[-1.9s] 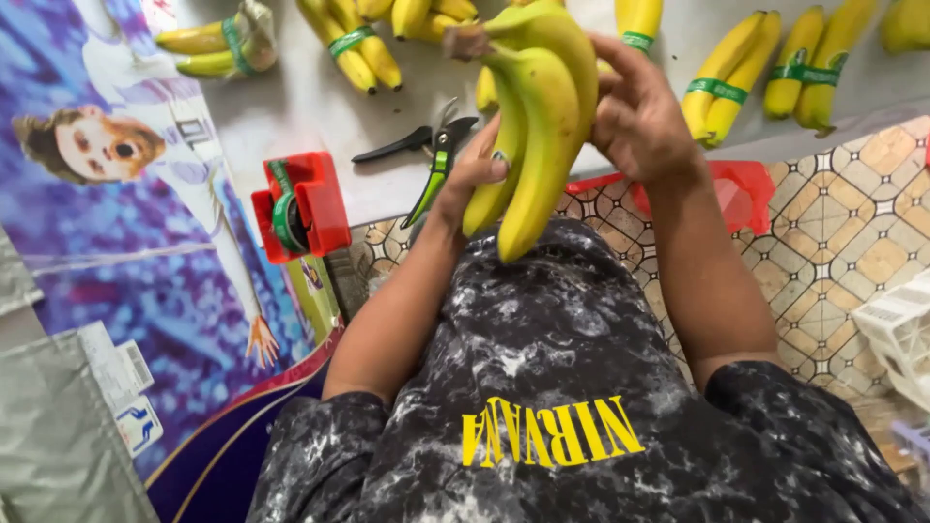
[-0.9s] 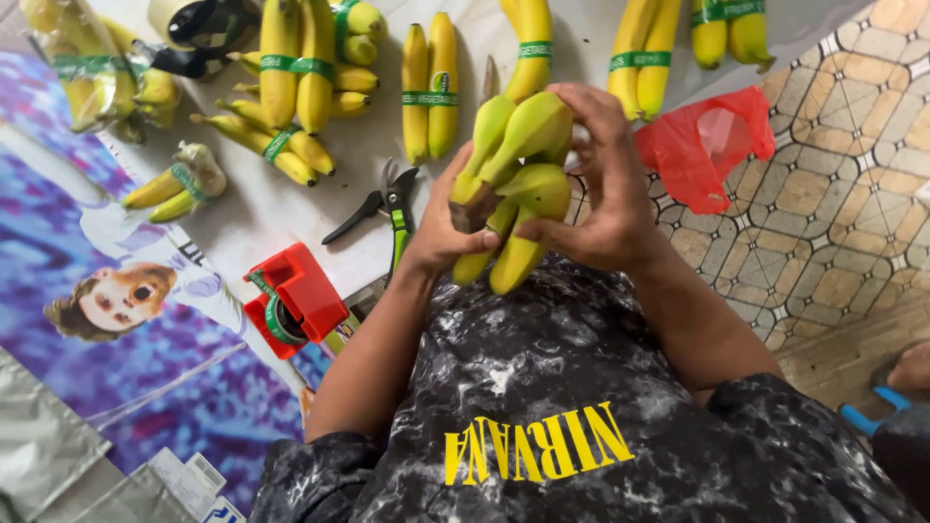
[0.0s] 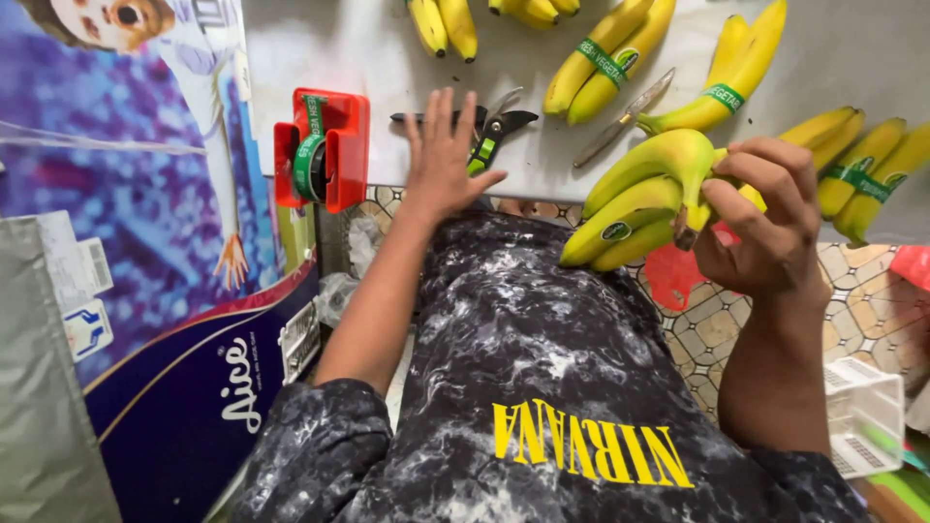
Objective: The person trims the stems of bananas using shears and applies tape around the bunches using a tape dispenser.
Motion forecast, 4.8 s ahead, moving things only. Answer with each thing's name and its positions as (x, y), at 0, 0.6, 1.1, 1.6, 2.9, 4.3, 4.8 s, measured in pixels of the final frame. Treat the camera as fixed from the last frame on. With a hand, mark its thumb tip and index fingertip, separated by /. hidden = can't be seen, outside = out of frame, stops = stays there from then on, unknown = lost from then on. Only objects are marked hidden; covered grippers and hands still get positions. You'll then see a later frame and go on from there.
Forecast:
yellow-green banana bunch: (651, 196) (604, 185) (487, 162) (479, 152) (493, 145) (487, 131) (495, 131)
green and black pruning shears: (487, 134) (458, 168) (375, 174) (377, 169) (451, 205) (345, 173) (405, 154)
left hand: (510, 176)/(469, 93) (463, 214)/(420, 149) (389, 215)/(333, 168) (395, 214)/(351, 173) (429, 237)/(477, 227) (348, 235)/(387, 196) (414, 194)/(440, 140)
right hand: (688, 205)/(708, 195) (636, 203)/(651, 191) (515, 162)/(518, 146) (506, 142)/(515, 128) (524, 139)/(534, 125) (498, 117)/(517, 79) (500, 128)/(494, 75)

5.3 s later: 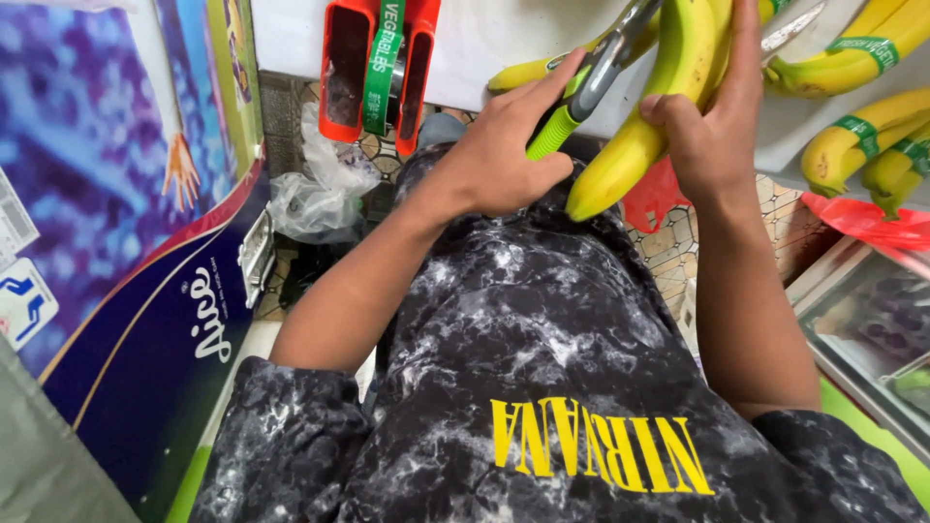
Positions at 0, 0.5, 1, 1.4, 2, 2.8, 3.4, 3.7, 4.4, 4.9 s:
yellow-green banana bunch: (668, 90) (670, 97) (680, 101) (671, 104) (659, 116) (665, 120) (671, 120) (671, 117) (669, 101) (674, 79)
green and black pruning shears: (589, 87) (598, 94) (607, 98) (611, 94) (608, 98) (599, 98) (596, 91) (595, 87) (596, 74) (597, 54)
left hand: (560, 158)/(582, 43) (579, 168)/(609, 68) (582, 170)/(615, 153) (599, 196)/(626, 163) (593, 204)/(616, 149) (584, 205)/(611, 148) (571, 201)/(607, 138) (573, 199)/(609, 138) (589, 190)/(611, 132) (589, 178)/(611, 139)
right hand: (650, 103)/outside (643, 126)/outside (649, 127)/outside (637, 147)/(744, 3) (621, 172)/(732, 16) (635, 168)/(732, 6) (645, 161)/(725, 3) (642, 161)/(722, 1) (642, 147)/outside (644, 126)/outside

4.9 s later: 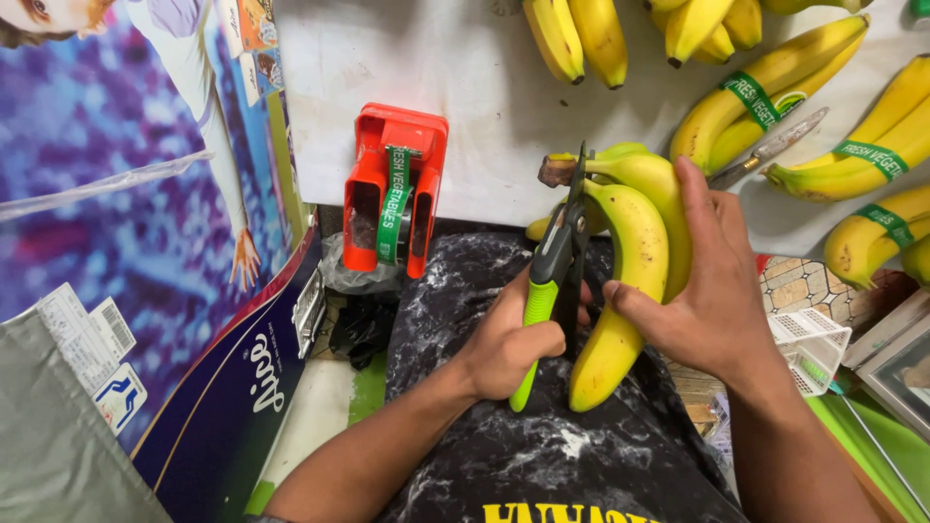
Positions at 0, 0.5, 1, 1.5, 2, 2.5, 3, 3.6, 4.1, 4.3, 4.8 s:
yellow-green banana bunch: (639, 250) (638, 227) (641, 215) (641, 210) (642, 211) (716, 254) (776, 310) (757, 343) (837, 346) (863, 346) (906, 356)
green and black pruning shears: (559, 250) (557, 229) (558, 221) (557, 218) (558, 218) (517, 219) (517, 110) (513, 121) stops
left hand: (562, 338)/(585, 300) (558, 318)/(579, 286) (560, 306)/(577, 279) (563, 300)/(572, 277) (562, 288)/(560, 276) (536, 301)/(556, 258) (551, 177)/(478, 100) (771, 317)/(768, 261) (830, 342)/(801, 273) (842, 342)/(842, 274) (908, 440)/outside
right hand: (615, 288)/(678, 158) (614, 267)/(677, 133) (615, 259)/(677, 124) (615, 259)/(678, 118) (615, 253)/(677, 115) (726, 248)/(699, 125) (864, 274)/(763, 209) (766, 356)/(749, 276) (878, 341)/(842, 293) (929, 339)/(840, 307) (897, 359)/(860, 258)

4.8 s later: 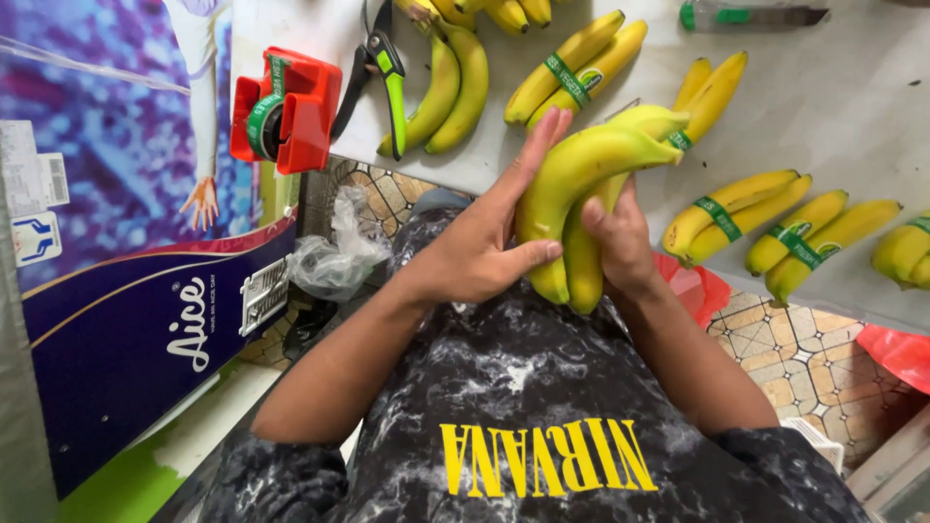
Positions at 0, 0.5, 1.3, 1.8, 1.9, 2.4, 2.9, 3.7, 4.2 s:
yellow-green banana bunch: (581, 189) (613, 197) (599, 217) (336, 128) (291, 107) (246, 76) (227, 46) (200, 28) outside
left hand: (563, 244)/(553, 113) (550, 191)/(554, 182) (527, 201)/(537, 213) (278, 113)/(301, 78) (237, 98)/(250, 61) (196, 45)/(200, 31) (176, 13)/(180, 8) outside outside
right hand: (590, 205)/(592, 148) (603, 218)/(639, 133) (575, 252)/(561, 155) (356, 79)/(363, 36) (304, 100)/(321, 67) (269, 149)/(259, 28) (243, 116)/(257, 2) (198, 68)/outside (230, 62)/outside

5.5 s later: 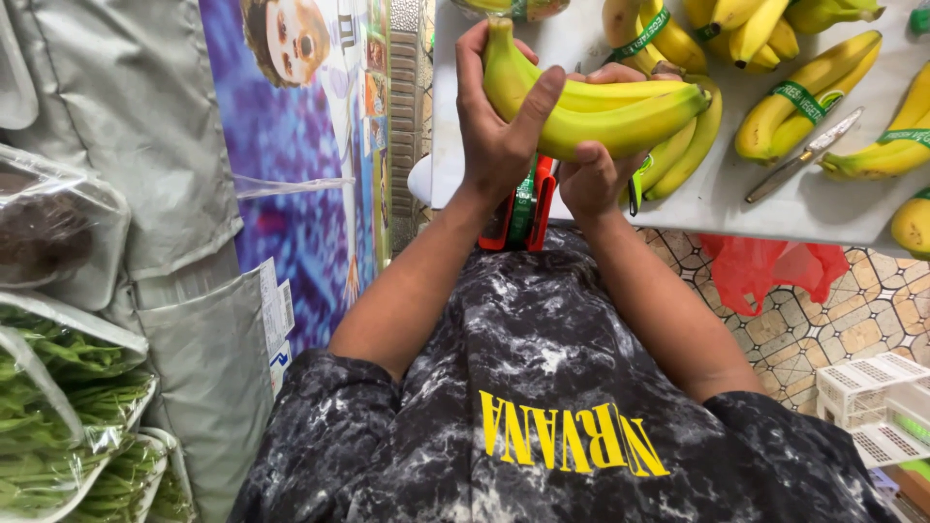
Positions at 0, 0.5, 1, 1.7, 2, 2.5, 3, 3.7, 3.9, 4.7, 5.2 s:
yellow-green banana bunch: (589, 110) (581, 110) (599, 76) (507, 99) (514, 101) (520, 116) (517, 116) (516, 111) (519, 111) (552, 124) (550, 109)
green printed tape roll: (523, 208) (523, 208) (521, 205) (516, 214) (517, 203) (515, 207) (516, 206) (509, 208) (508, 207) (507, 131) (510, 95)
left hand: (556, 74)/(514, 29) (520, 78)/(508, 16) (533, 168)/(517, 165) (517, 175)/(514, 172) (513, 146)/(508, 137) (503, 99)/(498, 94) (508, 101)/(507, 93) (509, 92)/(508, 79) (504, 94)/(518, 93) (528, 83)/(543, 47) (485, 64)/(505, 85)
right hand: (592, 143)/(650, 75) (583, 133)/(634, 81) (601, 86)/(657, 41) (508, 107)/(547, 61) (507, 118)/(546, 63) (511, 137)/(553, 75) (516, 143)/(558, 76) (516, 141)/(552, 75) (514, 140)/(553, 72) (561, 144)/(572, 82) (583, 136)/(599, 121)

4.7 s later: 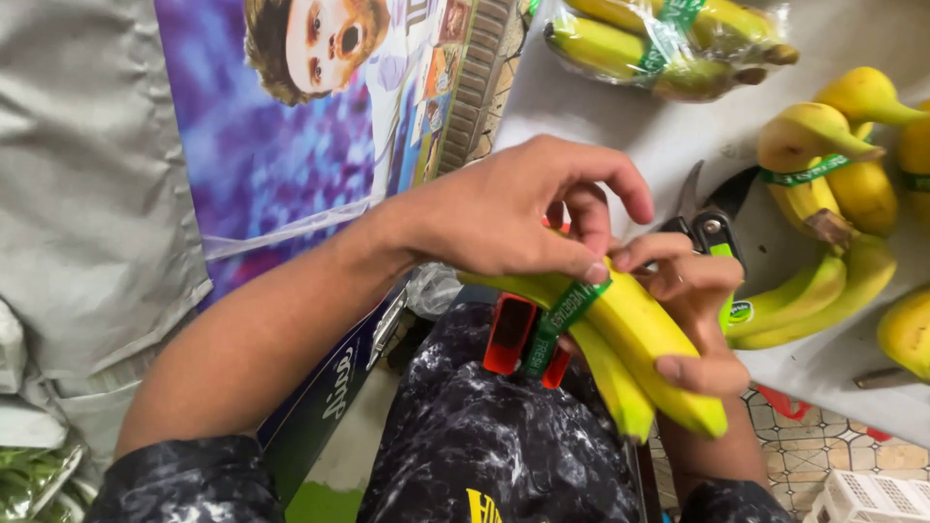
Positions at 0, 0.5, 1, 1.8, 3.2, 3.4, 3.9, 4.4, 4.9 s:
yellow-green banana bunch: (618, 331) (621, 322) (581, 305) (720, 217) (632, 224) (633, 221) (645, 209) (587, 212) (595, 230)
green printed tape roll: (549, 334) (567, 316) (549, 286) hidden (533, 357) (534, 352) (536, 343) (533, 329) (536, 339)
left hand: (603, 273)/(644, 231) (534, 305)/(553, 354) (527, 383)/(539, 397) (528, 382)/(521, 419) (563, 213)/(582, 217) (567, 207)/(584, 206) (594, 204)/(581, 193) (528, 188)/(547, 215) (548, 220)/(558, 209)
right hand: (621, 359)/(668, 294) (653, 381)/(682, 406) (607, 403)/(591, 427) (778, 256)/(773, 203) (616, 223)/(662, 203) (616, 222)/(665, 202) (619, 216)/(686, 183) (595, 213)/(637, 196) (602, 209)/(626, 215)

